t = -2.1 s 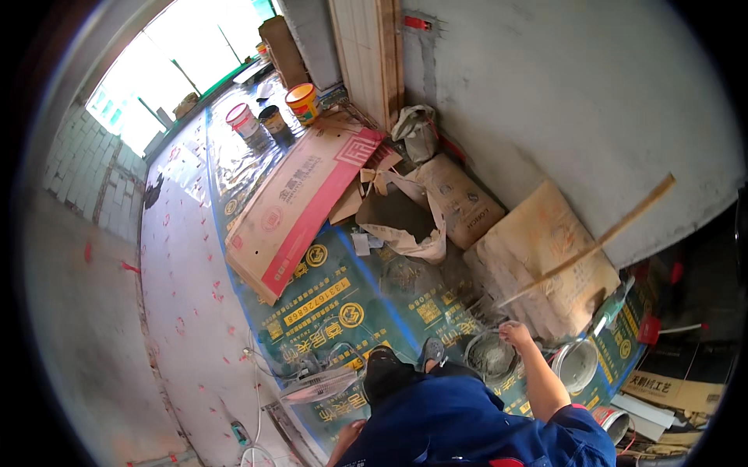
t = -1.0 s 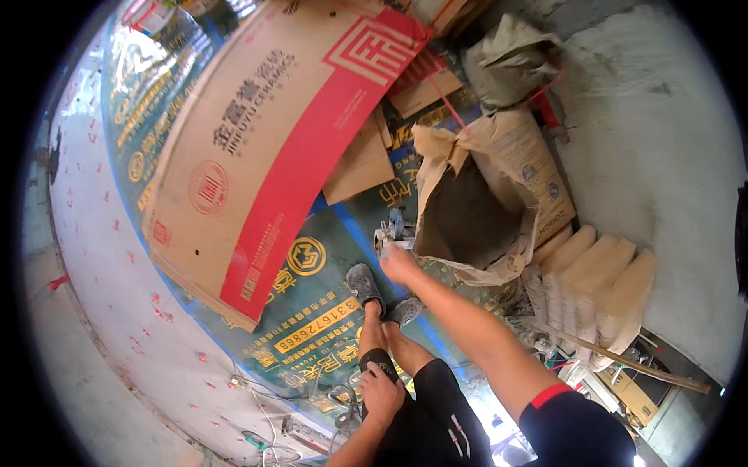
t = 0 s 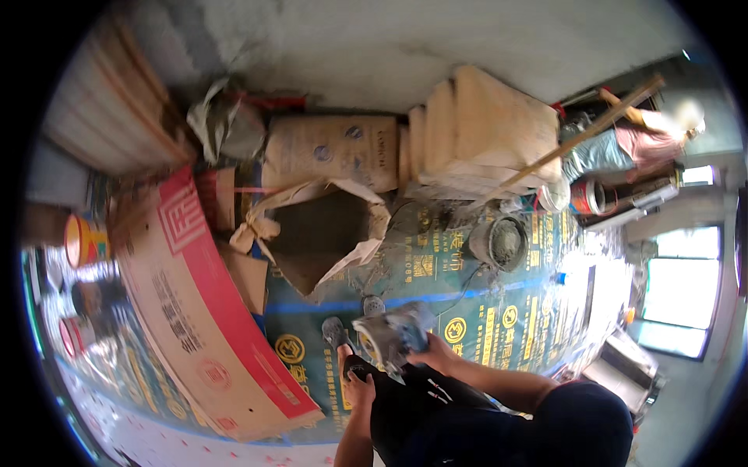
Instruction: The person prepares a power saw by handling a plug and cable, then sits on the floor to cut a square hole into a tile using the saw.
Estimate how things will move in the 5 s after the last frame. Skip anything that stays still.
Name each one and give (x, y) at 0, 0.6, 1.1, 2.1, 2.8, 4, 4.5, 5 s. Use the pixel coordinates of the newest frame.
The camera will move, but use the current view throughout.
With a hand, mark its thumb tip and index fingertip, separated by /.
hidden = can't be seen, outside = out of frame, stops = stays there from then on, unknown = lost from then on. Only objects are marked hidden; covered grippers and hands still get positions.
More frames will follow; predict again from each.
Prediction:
power saw with blue handle and yellow blade: (395, 334) (604, 388) (623, 439) (600, 390) (607, 435) (570, 451) (588, 418) (602, 392)
left hand: (371, 376)/(347, 371) (503, 410)/(510, 398) (470, 322)/(448, 322) (620, 400)/(617, 400) (611, 348)/(609, 347) (635, 296)/(634, 294) (665, 314)/(667, 312) (662, 313)/(662, 314)
right hand: (407, 358)/(413, 347) (635, 417)/(632, 410) (630, 464)/(632, 459) (617, 398)/(612, 396) (618, 440)/(616, 442) (576, 460)/(577, 459) (594, 424)/(594, 424) (609, 398)/(609, 398)

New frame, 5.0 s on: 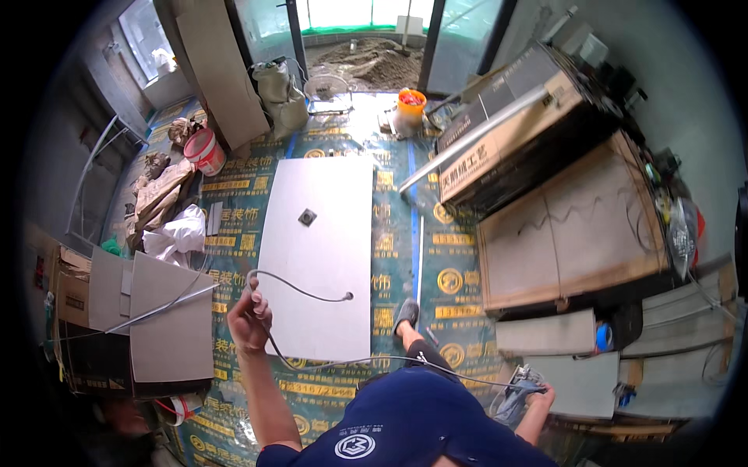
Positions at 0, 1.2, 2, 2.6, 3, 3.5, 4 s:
power saw with blue handle and yellow blade: (519, 393) (428, 86) (367, 45) (353, 50) (329, 80) (314, 122) (321, 118)
left hand: (244, 292)/(255, 278) (364, 82)/(375, 84) (371, 44)/(367, 45) (316, 91)/(313, 93) (300, 88)/(301, 88) (335, 102)/(341, 103) (337, 102)/(341, 103)
right hand: (547, 383)/(546, 386) (442, 84)/(442, 86) (368, 49)/(368, 49) (360, 50)/(361, 51) (337, 80)/(338, 82) (322, 119)/(321, 123) (329, 121)/(330, 121)

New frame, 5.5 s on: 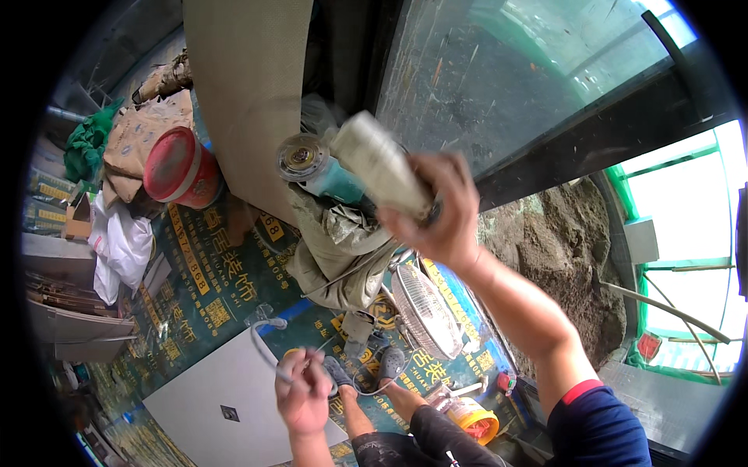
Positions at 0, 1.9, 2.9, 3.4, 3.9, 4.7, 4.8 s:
white power strip: (383, 166) (329, 328) (337, 321) (334, 280) (365, 246) (377, 374) (376, 375)
left hand: (292, 385)/(302, 355) (328, 318)/(324, 303) (333, 327)/(339, 314) (328, 363)/(343, 366) (308, 451)/(320, 455) (374, 371)/(380, 367) (374, 370)/(382, 365)

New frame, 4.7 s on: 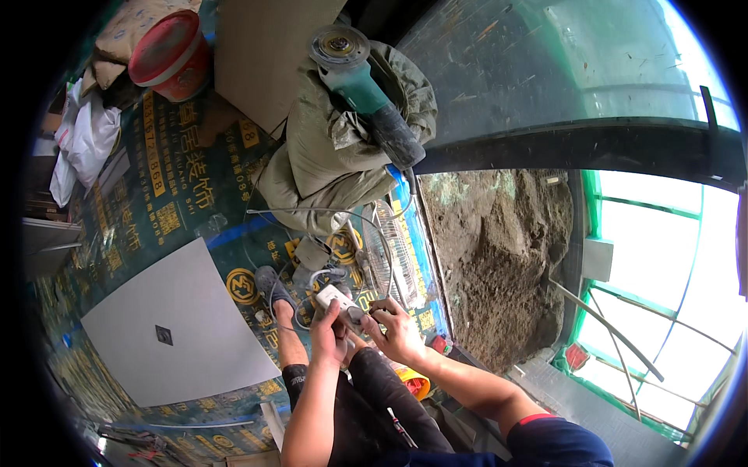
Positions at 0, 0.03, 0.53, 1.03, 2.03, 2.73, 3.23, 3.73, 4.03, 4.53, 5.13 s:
white power strip: (340, 306) (340, 307) (309, 320) (332, 304) (332, 306) (331, 299) (342, 314) (335, 346) (266, 309) (227, 311) (235, 322)
green and black angle grinder: (367, 97) (367, 97) (367, 97) (367, 97) (367, 97) (367, 97) (369, 90) (270, 214) (260, 262) (208, 273) (218, 283)
left hand: (334, 303)/(340, 300) (335, 302)/(343, 298) (313, 322)/(303, 305) (340, 309)/(328, 296) (341, 314)/(334, 306) (340, 307)/(339, 301) (348, 323)/(339, 301) (346, 359)/(323, 319) (245, 306)/(257, 286) (210, 305)/(225, 287) (217, 313)/(231, 299)
right hand: (363, 324)/(371, 320) (364, 323)/(371, 320) (388, 228)/(396, 221) (386, 231)/(374, 246) (337, 211)/(350, 208) (391, 144)/(376, 174) (386, 138)/(410, 116) (295, 259)/(302, 225) (308, 302)/(320, 277) (287, 321)/(285, 289) (296, 361)/(282, 301)

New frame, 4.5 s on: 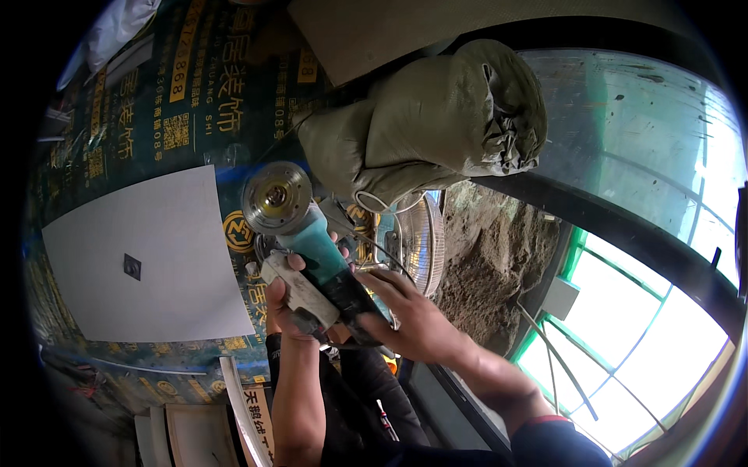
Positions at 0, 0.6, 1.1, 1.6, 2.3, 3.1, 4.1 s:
white power strip: (299, 294) (295, 305) (288, 298) (214, 278) (183, 273) (302, 299) (288, 276)
green and black angle grinder: (318, 253) (317, 265) (315, 263) (383, 302) (545, 132) (521, 124) (521, 124)
left hand: (272, 281)/(300, 261) (277, 291)/(300, 275) (280, 287)/(299, 272) (178, 257)/(203, 251) (155, 276)/(169, 255) (263, 360)/(235, 299) (214, 290)/(224, 282)
right hand: (379, 317)/(381, 280) (372, 358)/(353, 285) (369, 326)/(340, 280) (410, 361)/(411, 312) (532, 203)/(519, 182) (252, 381)/(254, 308) (239, 335)/(239, 282)

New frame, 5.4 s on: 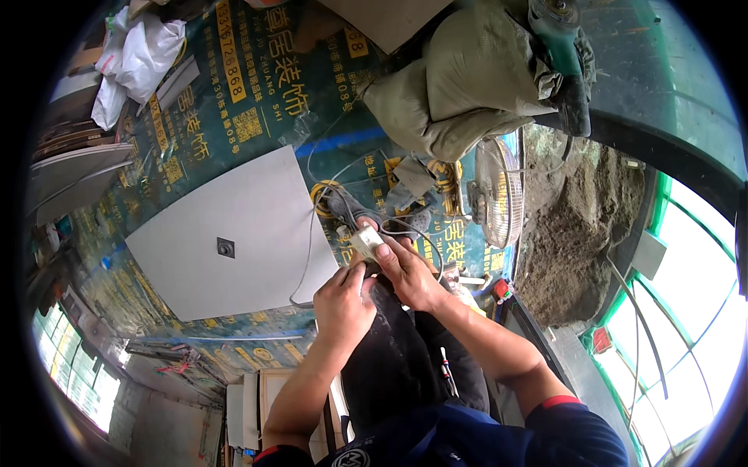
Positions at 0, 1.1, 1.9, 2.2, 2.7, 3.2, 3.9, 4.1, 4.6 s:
power saw with blue handle and yellow blade: (409, 189) (409, 189) (413, 191) (398, 184) (413, 149) outside (75, 354) (128, 350) (95, 379)
white power strip: (369, 246) (249, 107) (260, 46) stops
left hand: (370, 279)/(364, 265) (192, 120)/(186, 104) (278, 243)/(275, 241) (323, 369)/(325, 369) (319, 359)/(322, 355) (176, 281)/(180, 278) (88, 138)/(90, 143) (91, 89)/(94, 91) (94, 239)/(112, 257)
right hand: (383, 248)/(375, 241) (437, 217)/(438, 219) (426, 196)/(424, 198) (434, 204)/(437, 199) (463, 148)/(470, 151) (461, 12)/(455, 15) (155, 432)/(153, 430) (166, 397)/(159, 395) (93, 408)/(89, 403)

